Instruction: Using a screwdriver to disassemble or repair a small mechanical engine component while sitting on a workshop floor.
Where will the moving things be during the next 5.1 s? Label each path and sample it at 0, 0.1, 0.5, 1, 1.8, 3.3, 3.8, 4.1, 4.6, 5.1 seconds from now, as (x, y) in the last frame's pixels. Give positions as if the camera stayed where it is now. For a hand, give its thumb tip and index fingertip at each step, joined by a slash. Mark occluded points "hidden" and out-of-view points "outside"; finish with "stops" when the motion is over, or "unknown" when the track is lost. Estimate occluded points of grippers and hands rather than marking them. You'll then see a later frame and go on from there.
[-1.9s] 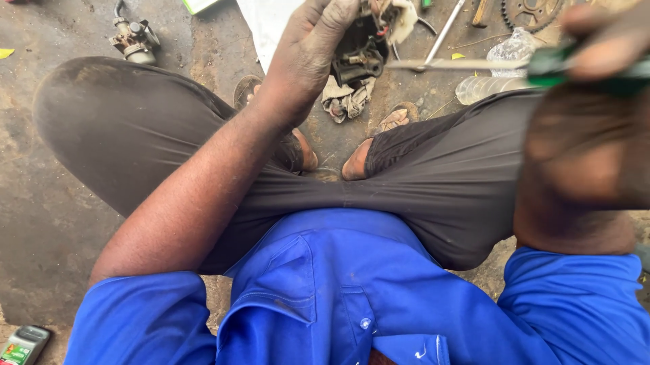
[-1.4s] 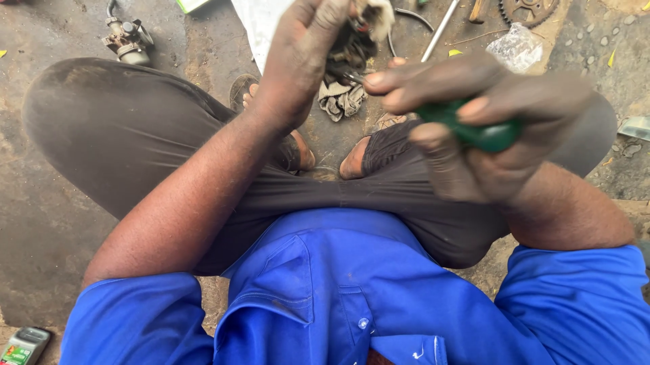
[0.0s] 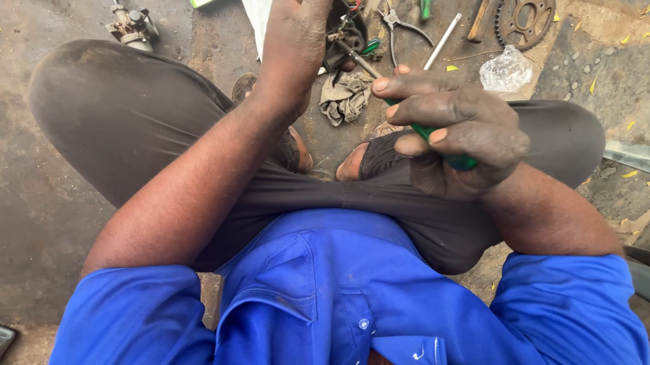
green-handled screwdriver: (406, 114) (412, 110) (423, 90) (377, 88) (436, 77) (439, 89) (411, 93) (419, 98) (415, 109) (417, 104)
wired switch assembly with white plastic block: (351, 12) (352, 12) (385, 35) (393, 44) (407, 79) (409, 82) (386, 84) (388, 93) (386, 98) (387, 87)
black switch housing half: (341, 43) (342, 43) (357, 64) (353, 54) (359, 85) (380, 60) (371, 56) (370, 59) (375, 52) (369, 50)
left hand: outside/(352, 3) outside/(351, 7) (361, 9)/(371, 22) (388, 39)/(373, 44) (381, 41)/(380, 28) (389, 73)/(401, 35) (366, 23)/(378, 20) (370, 27)/(389, 33) (361, 34)/(396, 18) (359, 1)/(388, 27)
right hand: (400, 146)/(440, 128) (410, 144)/(449, 127) (392, 83)/(402, 73) (358, 84)/(386, 91) (382, 114)/(388, 41) (393, 101)/(398, 79) (367, 99)/(376, 76) (362, 107)/(380, 84) (378, 100)/(390, 78) (395, 91)/(391, 61)

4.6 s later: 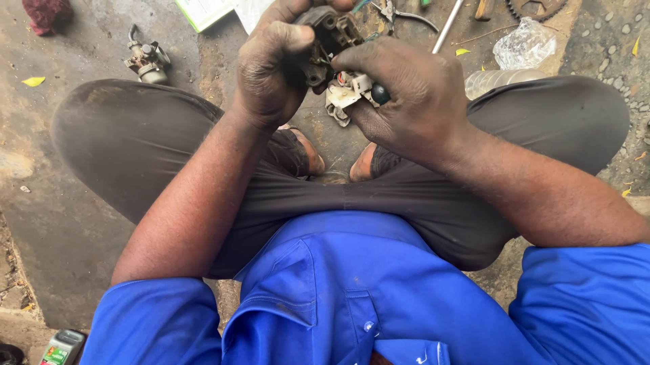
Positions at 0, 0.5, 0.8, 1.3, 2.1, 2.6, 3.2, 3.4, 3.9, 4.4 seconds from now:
green-handled screwdriver: (380, 94) (382, 89) (413, 43) (409, 32) (383, 70) (456, 71) (538, 72) (500, 92) (473, 109) (426, 105)
wired switch assembly with white plastic block: (347, 89) (351, 77) (377, 23) (370, 23) (351, 14) (354, 10) (397, 58) (396, 63) (403, 78) (373, 18)
black switch housing half: (325, 46) (327, 45) (328, 39) (326, 43) (324, 32) (323, 38) (356, 72) (356, 87) (363, 92) (330, 51)
left hand: (301, 32)/(342, 6) outside/(343, 16) outside/(339, 14) outside/(347, 48) (329, 7)/(355, 16) (331, 13)/(346, 28) (355, 101)/(369, 44) (372, 79)/(378, 61) (341, 49)/(385, 80) outside/(361, 32)
right hand: (342, 93)/(345, 69) (361, 79)/(343, 52) (367, 50)/(376, 17) (363, 44)/(379, 13) (335, 61)/(351, 45) (326, 57)/(334, 48) (636, 1)/(614, 10) outside/(608, 63) outside/(590, 110) (463, 143)/(452, 103)

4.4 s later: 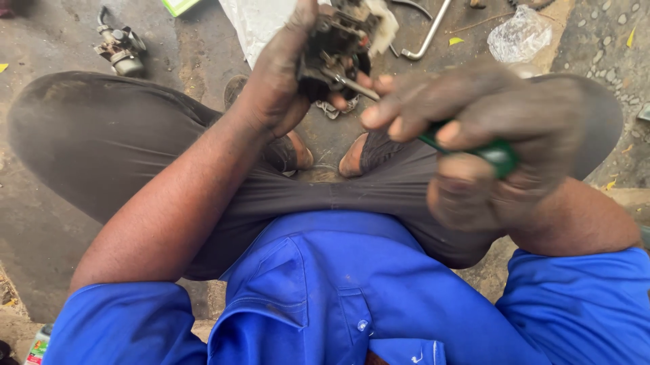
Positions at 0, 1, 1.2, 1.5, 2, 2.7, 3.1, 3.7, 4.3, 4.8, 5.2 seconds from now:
green-handled screwdriver: (432, 132) (388, 130) (346, 134) (319, 101) (335, 112) (425, 81) (438, 52) (389, 47) (375, 49) (424, 59) (385, 77)
wired switch assembly with white plastic block: (376, 25) (370, 43) (362, 30) (352, 21) (354, 13) (382, 74) (383, 80) (338, 10) (338, 11) (347, 5) (318, 32)
black switch housing half: (329, 56) (336, 52) (326, 38) (319, 35) (313, 34) (331, 62) (334, 65) (275, 21) (272, 23) (294, 23) (291, 15)
left hand: outside/(361, 37) outside/(347, 26) outside/(339, 19) outside/(322, 16) outside/(321, 4) (322, 1)/(363, 29) (334, 13)/(360, 59) outside outside/(302, 0) outside outside
right hand: (469, 174)/(459, 131) (368, 165)/(397, 137) (324, 175)/(358, 150) (295, 181)/(329, 164) (314, 176)/(348, 159) (490, 121)/(509, 85) (534, 39)/(513, 30) (420, 60)/(405, 23) (398, 75)/(374, 29) (431, 69)/(422, 35) (392, 91)/(383, 58)

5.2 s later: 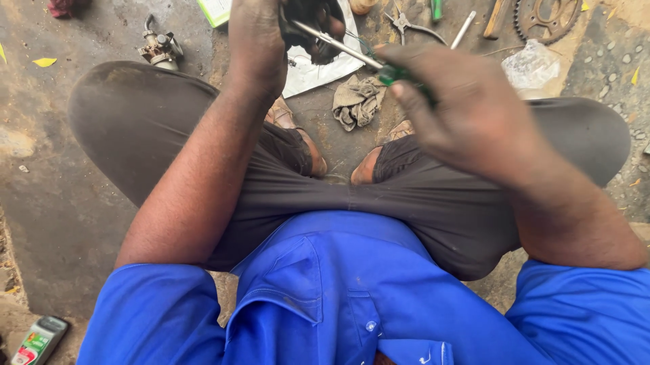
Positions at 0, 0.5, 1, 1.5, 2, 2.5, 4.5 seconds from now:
green-handled screwdriver: (389, 73) (365, 77) (367, 71) (440, 48) (409, 62) (417, 79) (498, 60)
wired switch assembly with white plastic block: (327, 35) (321, 29) (325, 42) (379, 26) (389, 33) (401, 35) (423, 47)
black switch housing half: (303, 18) (294, 16) (293, 21) (317, 36) (339, 48) (354, 43) hidden
left hand: outside outside outside outside/(337, 8) outside/(340, 10) (333, 6)/(353, 23) (288, 58)/(278, 45)
right hand: (395, 87)/(388, 55) (377, 92)/(354, 43) (376, 83)/(362, 42) (400, 72)/(411, 42) (357, 70)/(368, 31) (376, 65)/(383, 43) (517, 5)/(509, 19)

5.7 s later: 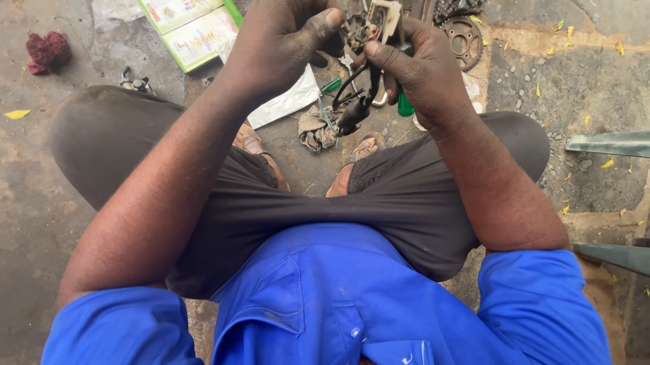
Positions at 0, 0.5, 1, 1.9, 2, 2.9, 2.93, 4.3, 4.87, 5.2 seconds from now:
green-handled screwdriver: (405, 76) (399, 84) (392, 93) (391, 87) (393, 82) (386, 68) (386, 68) (431, 84) (402, 58) (407, 46)
wired switch assembly with white plastic block: (376, 26) (372, 30) (370, 37) (358, 41) (358, 35) (343, 49) (344, 50) (394, 94) (359, 83) (362, 78)
left hand: (337, 14)/(340, 22) (332, 24)/(339, 24) (346, 57)/(343, 31) (341, 67)/(334, 68) (338, 61)/(334, 63) (327, 31)/(342, 51) (327, 31)/(340, 53) (381, 58)/(394, 67) (314, 18)/(327, 53) (356, 88)/(351, 64)
right hand: (371, 47)/(367, 43) (365, 55)/(362, 43) (368, 56)/(364, 54) (358, 61)/(352, 55) (355, 57)/(351, 51) (344, 66)/(356, 47) (343, 67)/(356, 48) (373, 34)/(363, 43) (370, 87)/(354, 50) (364, 74)/(367, 38)

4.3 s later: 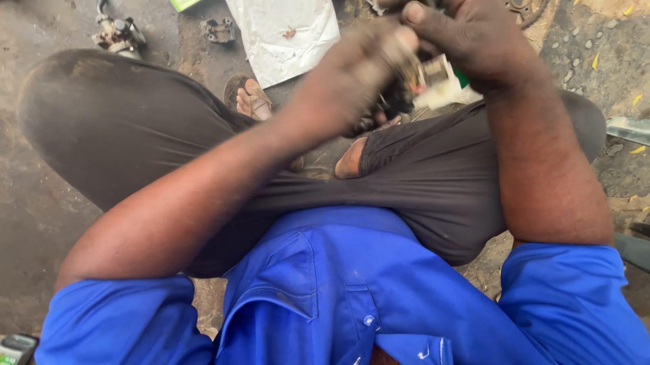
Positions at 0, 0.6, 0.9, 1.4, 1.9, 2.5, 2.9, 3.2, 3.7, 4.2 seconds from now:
green-handled screwdriver: (462, 77) (436, 45) (441, 32) (449, 43) (440, 51) (447, 56) (452, 71) (435, 71) (436, 47) (446, 45)
wired switch assembly with white plastic block: (421, 85) (384, 71) (387, 65) (378, 57) (366, 49) (379, 63) (387, 67) (379, 62) (386, 92) (384, 77)
left hand: (414, 45)/(424, 55) outside/(352, 34) (382, 76)/(376, 48) (402, 90)/(384, 37) (333, 1)/(379, 33) (358, 24)/(396, 60) (374, 38)/(391, 64) (378, 36)/(373, 33) (381, 49)/(394, 70) (362, 28)/(395, 73)
right hand: (405, 15)/(392, 23) (396, 76)/(382, 32) (390, 61)/(397, 19) (401, 61)/(401, 27) (399, 75)/(390, 35) (389, 78)/(398, 42) (389, 82)/(408, 48) (372, 76)/(394, 25) (386, 45)/(389, 38) (403, 51)/(399, 37)

